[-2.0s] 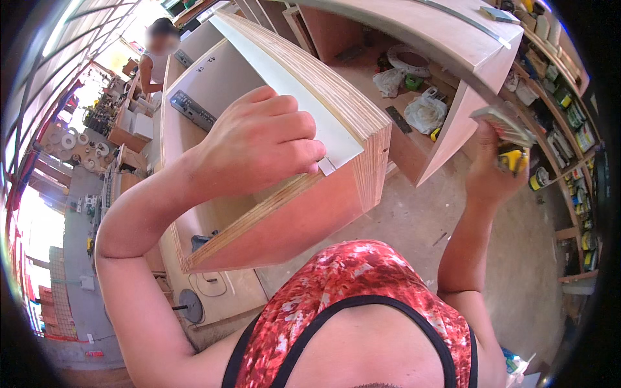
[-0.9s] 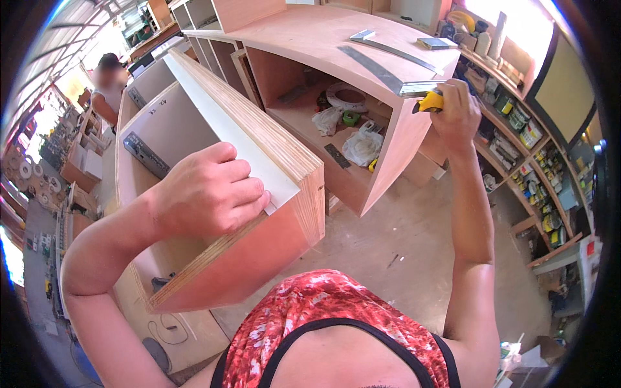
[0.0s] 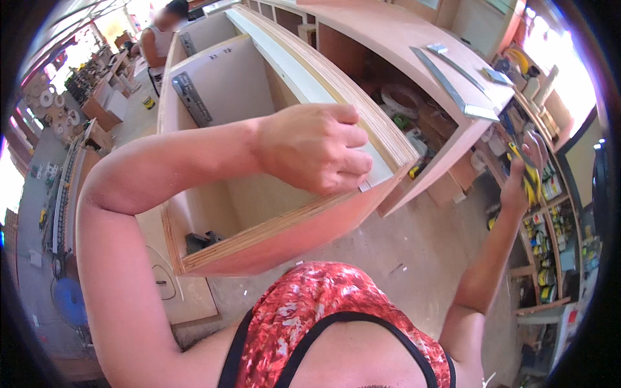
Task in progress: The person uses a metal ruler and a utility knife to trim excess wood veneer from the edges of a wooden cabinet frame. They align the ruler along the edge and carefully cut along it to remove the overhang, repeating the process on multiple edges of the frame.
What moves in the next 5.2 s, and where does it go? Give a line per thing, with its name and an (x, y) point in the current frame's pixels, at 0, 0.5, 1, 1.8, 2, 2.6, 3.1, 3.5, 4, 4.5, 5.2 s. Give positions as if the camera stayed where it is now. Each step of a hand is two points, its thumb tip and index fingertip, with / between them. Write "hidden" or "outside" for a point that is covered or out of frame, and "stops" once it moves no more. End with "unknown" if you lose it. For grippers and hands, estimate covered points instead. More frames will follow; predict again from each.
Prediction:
yellow and black utility knife: (527, 175) (378, 283) (364, 277) (368, 278) (366, 278) (369, 275) (393, 272) (400, 267) (380, 271) (401, 267) (391, 269)
left hand: (343, 175)/(343, 170) (348, 179)/(352, 171) (345, 181)/(360, 173) (345, 183)/(361, 175) (345, 184)/(361, 176) (349, 181)/(355, 175) (350, 179)/(361, 174) stops
right hand: (511, 154)/(520, 134) (355, 300)/(337, 316) (340, 293)/(323, 303) (350, 297)/(330, 306) (350, 298)/(331, 305) (353, 301)/(350, 294) (371, 293)/(367, 292) (383, 297)/(376, 283) (369, 287)/(365, 291) (383, 285)/(382, 280) (377, 283)/(374, 282)

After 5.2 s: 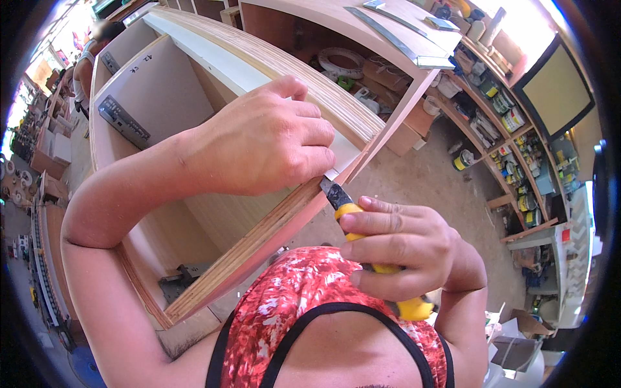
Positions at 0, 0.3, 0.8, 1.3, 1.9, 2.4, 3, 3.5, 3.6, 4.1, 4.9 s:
yellow and black utility knife: (375, 252) (373, 252) (399, 243) (422, 218) (437, 273) (465, 264) (475, 253) (464, 239) (462, 234) (442, 210) (459, 190)
left hand: (306, 167)/(314, 162) (303, 170)/(312, 165) (304, 170)/(313, 165) (313, 169)/(312, 164) (324, 169)/(314, 167) (327, 157)/(334, 159) (320, 170)/(323, 160) (292, 184)/(303, 166) (283, 179)/(295, 169) (234, 186)/(235, 183) (243, 299)/(245, 302)
right hand: (364, 270)/(361, 271) (361, 267)/(359, 272) (372, 285)/(375, 263) (407, 271)/(399, 226) (439, 313)/(433, 310) (464, 308)/(470, 294) (475, 289)/(481, 266) (468, 260)/(468, 243) (467, 255)/(466, 238) (455, 232)/(447, 210) (453, 198)/(437, 180)

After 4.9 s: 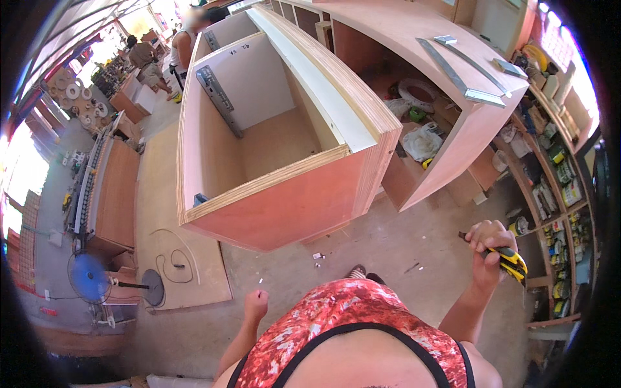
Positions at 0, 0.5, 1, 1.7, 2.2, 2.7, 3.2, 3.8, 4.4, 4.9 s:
large metal try square: (450, 74) (450, 74) (450, 74) (450, 74) (450, 74) (449, 70) (471, 54) (123, 322) (123, 330) (117, 221)
yellow and black utility knife: (503, 259) (496, 239) (512, 199) (516, 168) (515, 176) (520, 201) (501, 198) (393, 237) hidden hidden
left hand: (264, 293)/(264, 296) (278, 288)/(277, 284) (337, 176)/(290, 148) (354, 191)/(306, 160) (423, 178)/(432, 154) (446, 72)/(436, 103) (453, 83)/(452, 99) (166, 370)/(169, 355) (146, 370)/(153, 368) (100, 259)/(108, 263)
right hand: (494, 265)/(486, 242) (475, 244)/(473, 220) (502, 206)/(488, 188) (506, 173)/(491, 169) (505, 175)/(495, 174) (510, 194)/(504, 196) (486, 197)/(484, 192) (388, 246)/(386, 237) (379, 271)/(385, 265) (341, 278)/(351, 278)

